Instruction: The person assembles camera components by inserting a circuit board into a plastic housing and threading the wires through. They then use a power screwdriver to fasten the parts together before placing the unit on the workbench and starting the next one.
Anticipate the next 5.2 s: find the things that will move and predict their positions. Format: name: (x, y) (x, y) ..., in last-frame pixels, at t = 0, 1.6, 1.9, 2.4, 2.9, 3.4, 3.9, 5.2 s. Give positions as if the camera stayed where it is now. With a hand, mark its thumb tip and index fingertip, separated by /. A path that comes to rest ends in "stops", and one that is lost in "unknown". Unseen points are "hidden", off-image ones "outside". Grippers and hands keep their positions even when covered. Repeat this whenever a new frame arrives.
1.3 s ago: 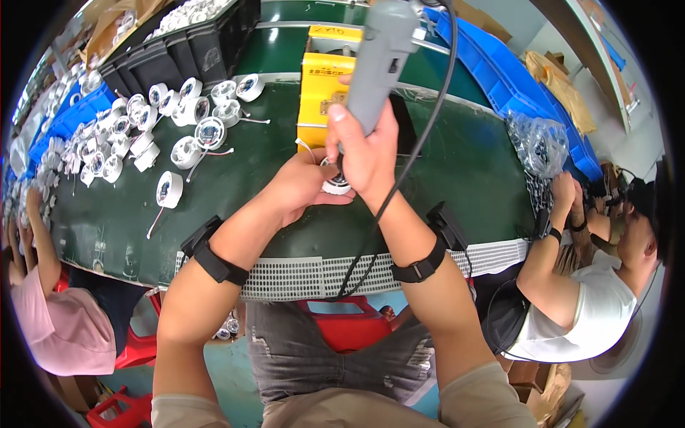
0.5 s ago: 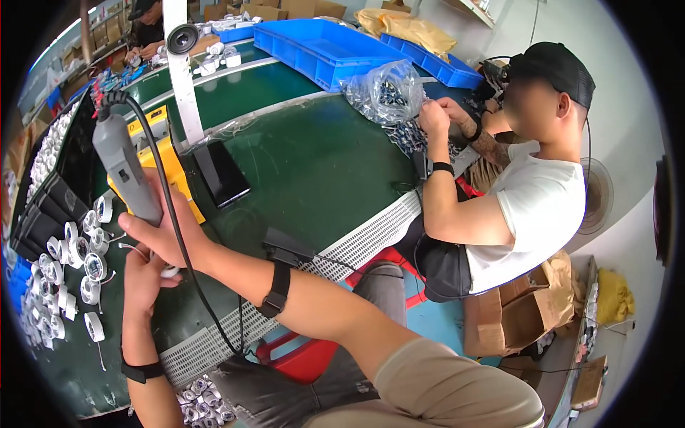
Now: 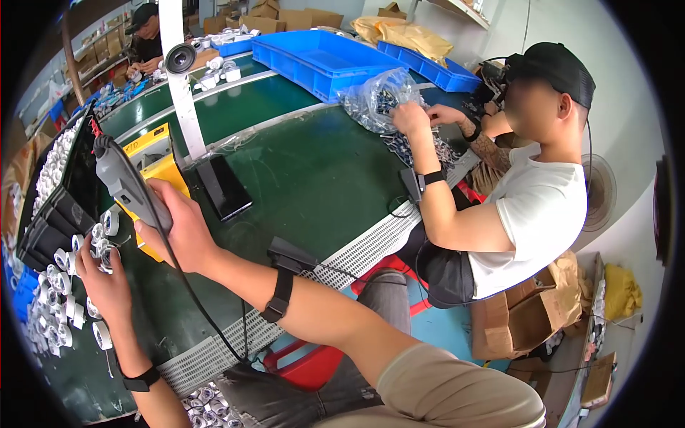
gray power screwdriver: (128, 187) (123, 207) (127, 205) (129, 205) (131, 205) (133, 205) (148, 192) (124, 208)
left hand: (107, 253)/(88, 237) (148, 256)/(144, 239) (152, 256)/(148, 240) (153, 255)/(149, 242) (154, 255)/(152, 246) (156, 255)/(155, 244) (164, 251)/(161, 240) (148, 254)/(149, 241)
right hand: (140, 224)/(148, 183) (127, 246)/(134, 213) (130, 243)/(139, 216) (130, 243)/(141, 210) (133, 244)/(140, 214) (135, 243)/(143, 214) (149, 230)/(151, 206) (129, 246)/(139, 215)

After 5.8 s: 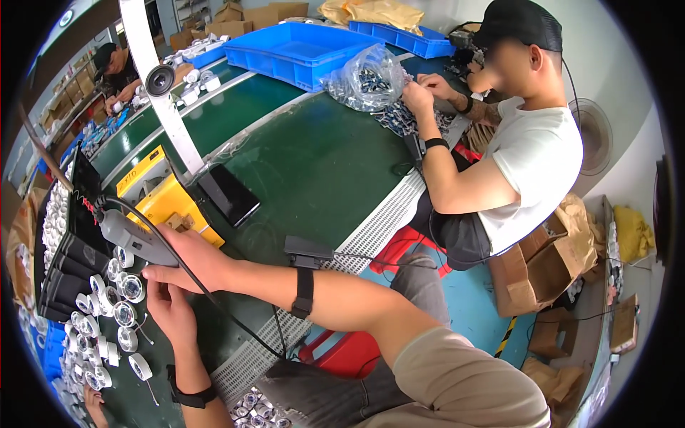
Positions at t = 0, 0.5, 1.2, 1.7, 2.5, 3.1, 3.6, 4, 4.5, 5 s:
white camera housing with wired board: hidden hidden (323, 134) (265, 255) (264, 290) (259, 291) (255, 289) (260, 286) (255, 277) (250, 278)
left hand: (170, 275)/(168, 263) (169, 273)/(158, 257) (175, 283)/(164, 272) (278, 310)/(243, 266) (285, 314)/(268, 262) (238, 276)/(261, 258) (241, 290)/(251, 252) (238, 291)/(252, 245) (258, 277)/(253, 244) (239, 263)/(243, 248)
right hand: (150, 276)/(155, 241) (153, 269)/(157, 235) (290, 141)/(302, 110) (272, 270)/(248, 229) (296, 283)/(293, 280) (279, 287)/(279, 274) (271, 284)/(262, 276) (272, 284)/(268, 270) (258, 265)/(254, 254) (160, 263)/(156, 220)

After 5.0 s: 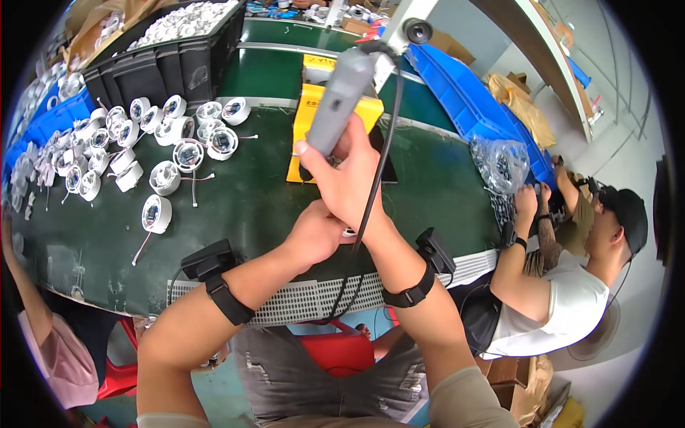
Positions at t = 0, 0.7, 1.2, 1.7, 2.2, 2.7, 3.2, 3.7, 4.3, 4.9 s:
gray power screwdriver: (337, 105) (415, 84) (411, 83) (415, 118) (395, 120) (388, 123) (411, 110) (388, 101) (349, 106) (349, 106)
white camera housing with wired board: (348, 230) (344, 207) (338, 204) (334, 202) (334, 204) (329, 204) (225, 143) (176, 125) (188, 131) (188, 131)
white camera housing with wired board: hidden hidden hidden hidden hidden hidden hidden (479, 176) (448, 176) (364, 189)
left hand: (353, 211)/(361, 203) (345, 201)/(350, 194) (340, 197)/(344, 191) (335, 194)/(339, 188) (335, 195)/(338, 189) (331, 196)/(334, 191) (231, 166)/(218, 131) (185, 145)/(180, 130) (247, 158)/(264, 159) (328, 182)/(351, 179)
right hand: (308, 149)/(335, 116) (383, 86)/(398, 76) (377, 87)/(392, 76) (381, 130)/(391, 113) (367, 134)/(377, 116) (361, 140)/(361, 115) (359, 132)/(378, 113) (341, 130)/(366, 102) (430, 171)/(444, 168) (335, 195)/(354, 139)

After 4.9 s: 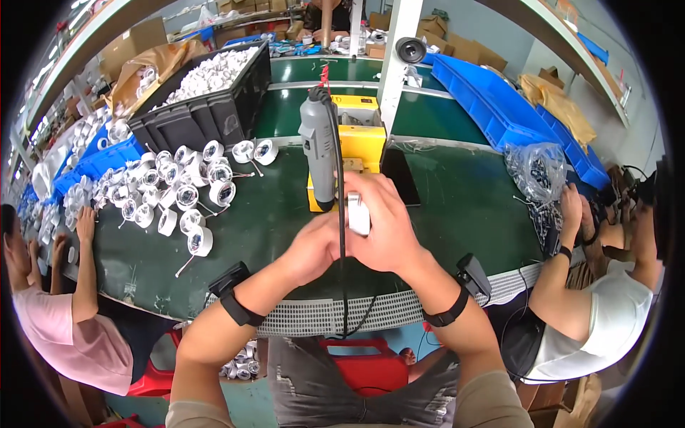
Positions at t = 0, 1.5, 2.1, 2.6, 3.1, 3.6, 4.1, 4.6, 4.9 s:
gray power screwdriver: (319, 150) (319, 150) (319, 150) (319, 150) (319, 150) (319, 150) (399, 117) (381, 109) (377, 112)
white camera housing with wired board: (359, 214) (356, 217) (341, 212) (343, 214) (359, 208) (360, 226) (360, 235) (359, 233) (350, 226)
left hand: (340, 209)/(365, 205) (342, 205)/(358, 190) (320, 202)/(338, 180) (326, 203)/(348, 178) (351, 214)/(349, 178) (361, 221)/(369, 207) (359, 225)/(365, 224) (358, 223)/(366, 224) (349, 216)/(358, 217)
right hand: (343, 221)/(348, 169) (368, 212)/(369, 203) (377, 207)/(370, 197) (348, 224)/(354, 209) (354, 208)/(361, 187) (345, 179)/(364, 145) (392, 114)/(399, 96) (378, 107)/(382, 97) (375, 111)/(377, 105)

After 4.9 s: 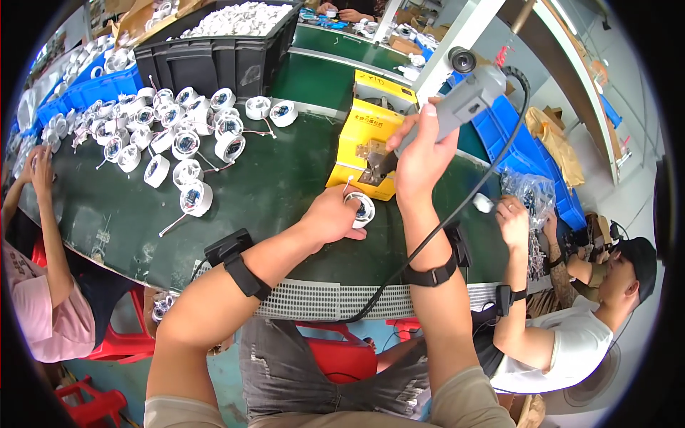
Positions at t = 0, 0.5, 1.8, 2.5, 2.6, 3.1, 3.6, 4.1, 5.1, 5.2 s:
gray power screwdriver: (452, 112) (445, 145) (376, 122) stops
white camera housing with wired board: (359, 210) (360, 209) (264, 126) (259, 120) stops
white camera housing with wired board: (483, 203) (483, 203) (483, 203) (388, 215) (379, 196) (376, 210) (373, 204) (375, 208) (383, 205) (383, 204)
left hand: (360, 200)/(366, 202) (359, 199)/(365, 202) (282, 146)/(269, 126) (381, 186)/(395, 209) (368, 175)/(384, 191) (379, 226)/(382, 194) (366, 178)/(377, 189) (370, 181)/(380, 186) (379, 196)/(389, 179) (379, 195)/(388, 177)
right hand: (431, 108)/(429, 101) (420, 144)/(418, 132) (463, 177)/(474, 170) (388, 236)/(399, 189) (389, 207)/(394, 177) (397, 203)/(390, 201) (392, 210)/(394, 211) (391, 210)/(397, 209) (389, 207)/(386, 195) (388, 207)/(385, 195)

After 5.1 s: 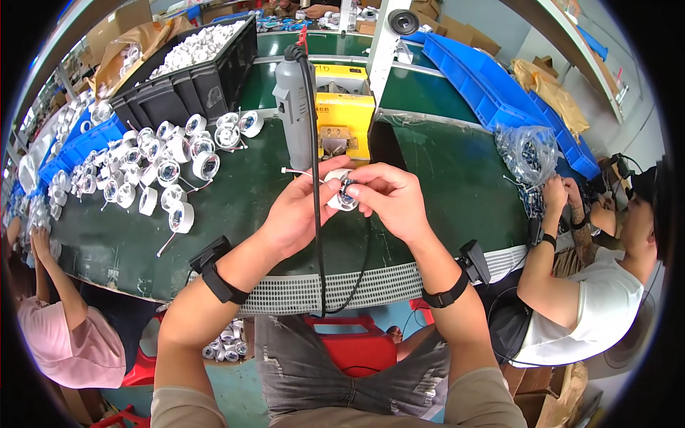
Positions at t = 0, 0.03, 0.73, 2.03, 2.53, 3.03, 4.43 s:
gray power screwdriver: (294, 112) (294, 112) (294, 112) (381, 74) (385, 84) (382, 107) (286, 107)
white camera housing with wired board: (341, 189) (342, 189) (342, 196) (333, 202) (331, 201) (329, 199) hidden
left hand: (337, 181)/(349, 162) (336, 180)/(348, 161) (348, 195)/(354, 176) (339, 197)/(347, 192) (336, 193)/(344, 191) (335, 190)/(345, 192) (231, 222)/(216, 199)
right hand: (354, 191)/(348, 179) (353, 191)/(349, 179) (361, 177)/(362, 168) (361, 77)/(370, 65) (358, 91)/(364, 80) (350, 122)/(352, 106) unknown

